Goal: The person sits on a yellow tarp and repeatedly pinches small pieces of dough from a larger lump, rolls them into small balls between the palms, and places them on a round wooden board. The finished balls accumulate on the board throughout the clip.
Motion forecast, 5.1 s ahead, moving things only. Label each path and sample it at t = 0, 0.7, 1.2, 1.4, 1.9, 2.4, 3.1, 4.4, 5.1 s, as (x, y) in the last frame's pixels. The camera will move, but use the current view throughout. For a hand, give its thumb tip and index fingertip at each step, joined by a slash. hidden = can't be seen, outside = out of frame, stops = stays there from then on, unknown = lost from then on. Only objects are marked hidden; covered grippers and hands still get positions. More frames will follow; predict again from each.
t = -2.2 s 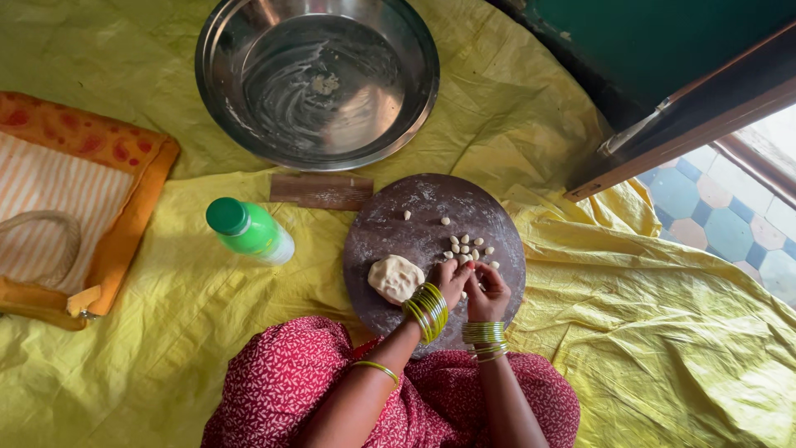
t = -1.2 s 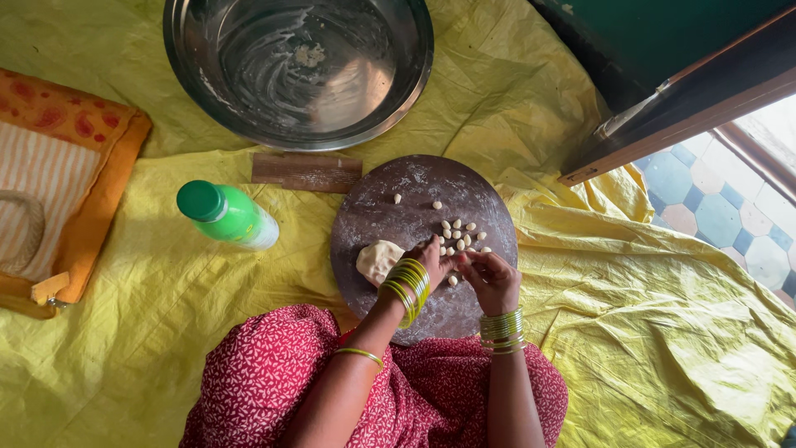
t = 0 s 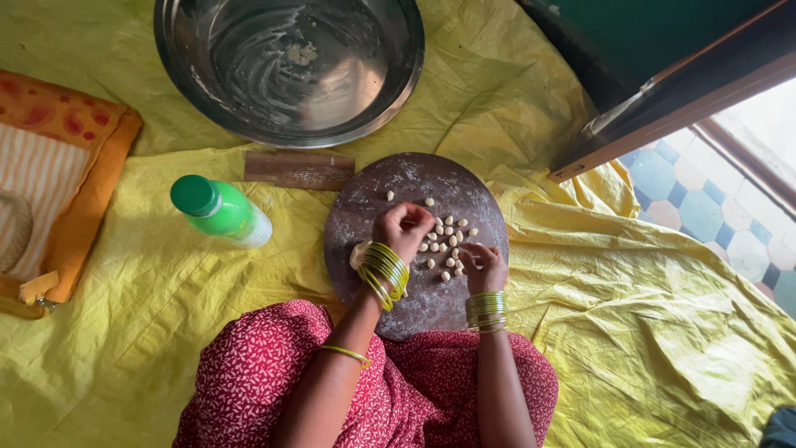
large lump of dough: (362, 258) (362, 258) (362, 258) (362, 258) (362, 258) (375, 254) (373, 250) (380, 262) (380, 262)
left hand: (432, 219)/(428, 220) (430, 213)/(429, 212) (454, 246)/(452, 244) (451, 263)/(464, 259) (428, 238)/(430, 234) (402, 266)/(397, 267) (403, 269)/(392, 254) (455, 267)/(454, 255) (458, 262)/(462, 260)
right hand: (464, 253)/(465, 248) (463, 232)/(461, 221) (454, 253)/(459, 241) (473, 261)/(472, 254) (416, 287)/(428, 271) (409, 282)/(418, 283) (505, 279)/(508, 269) (464, 265)/(464, 257) (464, 270)/(466, 253)

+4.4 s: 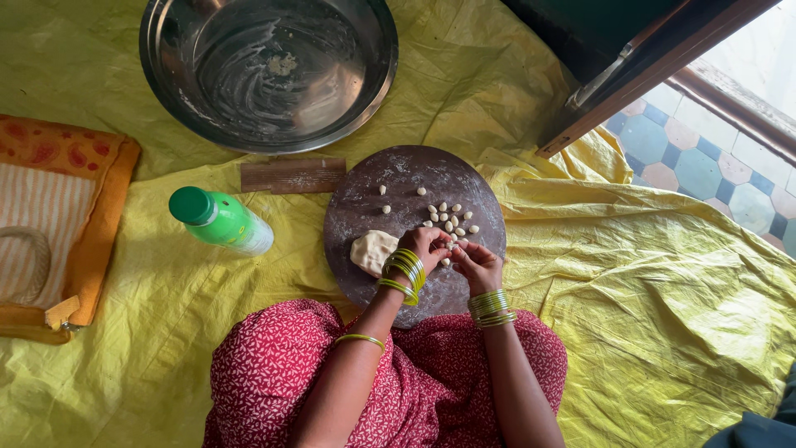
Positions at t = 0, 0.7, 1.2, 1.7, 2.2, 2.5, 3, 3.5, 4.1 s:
small dough ball: (450, 246) (459, 246) (456, 248) (453, 245) (470, 267) (470, 274) (473, 249) (455, 243) hidden
left hand: (450, 252)/(447, 241) (452, 248)/(456, 246) (462, 247)/(450, 239) (454, 244)/(454, 245) (461, 261)/(464, 262) (467, 265)/(468, 274) (467, 251)/(468, 241) (455, 242)/(450, 238) (446, 253)/(446, 253)
right hand: (459, 250)/(459, 243) (459, 254)/(460, 238) (454, 254)/(457, 242) (461, 258)/(462, 246) (464, 267)/(475, 246) (470, 281)/(474, 264) (478, 252)/(478, 251) (465, 255)/(461, 246) (449, 263)/(454, 250)

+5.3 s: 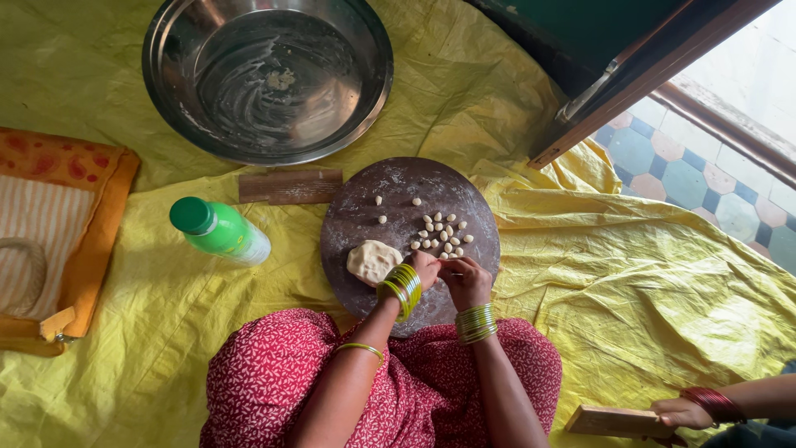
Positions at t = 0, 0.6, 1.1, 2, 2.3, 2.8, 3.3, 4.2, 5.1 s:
small dough ball: hidden hidden (449, 257) (452, 245) (435, 236) (446, 255) hidden hidden hidden
left hand: (439, 264)/(440, 271) (446, 258)/(436, 259) (448, 252)/(444, 260) (450, 252)/(453, 249) (433, 236)/(438, 234) (438, 252)/(441, 247) (438, 262)/(439, 260) (407, 212)/(407, 211) (446, 258)/(449, 260)
right hand: (441, 269)/(442, 259) (443, 266)/(451, 244) (458, 256)/(460, 246) (459, 254)/(461, 244) (437, 260)/(438, 237) (444, 263)/(453, 235) (441, 266)/(442, 257) (450, 263)/(449, 247) (447, 257)/(450, 253)

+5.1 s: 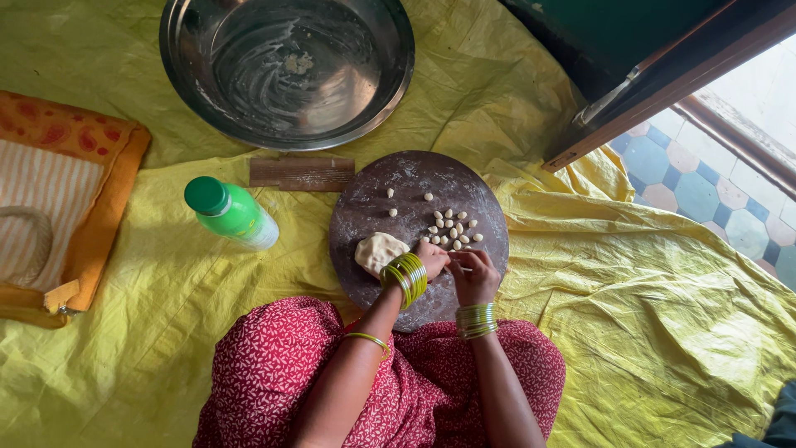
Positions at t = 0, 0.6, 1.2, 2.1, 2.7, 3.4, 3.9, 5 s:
large lump of dough: (379, 254) (379, 254) (372, 253) (366, 270) (375, 246) stops
left hand: (450, 260)/(453, 262) (430, 238)/(416, 232) (404, 262)/(389, 247) (426, 276)/(408, 255) (414, 270)/(408, 252) (418, 257)/(410, 236) (441, 244)/(437, 251) (413, 219)/(429, 230)
right hand: (452, 259)/(455, 255) (439, 270)/(437, 267) (416, 275)/(416, 273) (454, 259)/(474, 233) (420, 270)/(422, 263) (433, 274)/(445, 228) (447, 256)/(468, 219) (425, 294)/(431, 237)

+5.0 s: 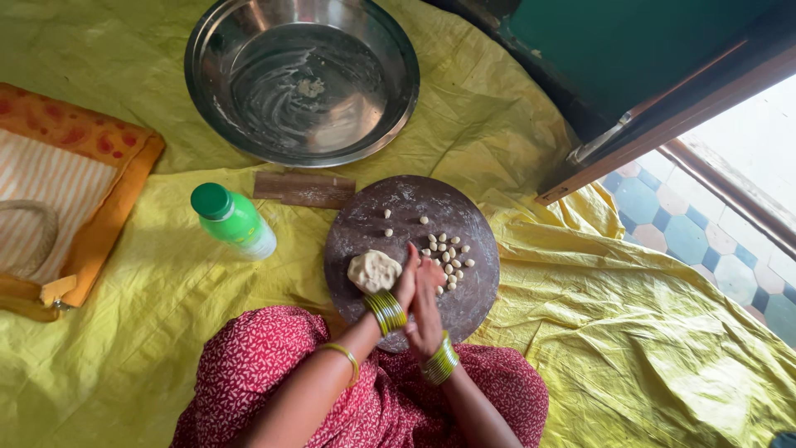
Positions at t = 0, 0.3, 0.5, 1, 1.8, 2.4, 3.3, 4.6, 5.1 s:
left hand: (407, 245)/(424, 256) (411, 247)/(434, 245) (386, 233)/(409, 228) (405, 245)/(419, 239) (372, 233)/(395, 233) (434, 275)/(429, 269) (428, 277)/(428, 258) (424, 288)/(420, 283) (418, 290)/(415, 286)
right hand: (413, 321)/(423, 264) (441, 275)/(442, 242) (390, 347)/(405, 284) (404, 345)/(422, 275) (414, 287)/(405, 269) (426, 280)/(432, 271) (429, 287)/(431, 270) (419, 291)/(424, 274) (422, 292)/(425, 289)

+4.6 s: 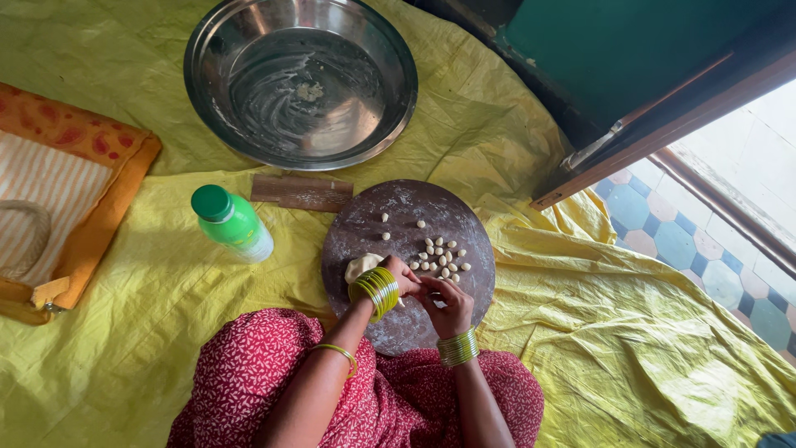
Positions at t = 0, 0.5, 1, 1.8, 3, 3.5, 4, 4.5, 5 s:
left hand: (421, 291)/(417, 286) (417, 291)/(413, 288) (390, 220)/(376, 218) (411, 276)/(415, 267) (397, 274)/(393, 261) (400, 247)/(381, 243) (399, 252)/(384, 238) (393, 288)/(391, 287) (393, 280)/(392, 285)
right hand: (418, 292)/(424, 276) (421, 294)/(423, 290) (425, 278)/(433, 260) (418, 288)/(423, 275) (395, 302)/(405, 304) (420, 286)/(426, 281) (412, 285)/(418, 285) (401, 302)/(408, 297) (406, 332)/(413, 338)

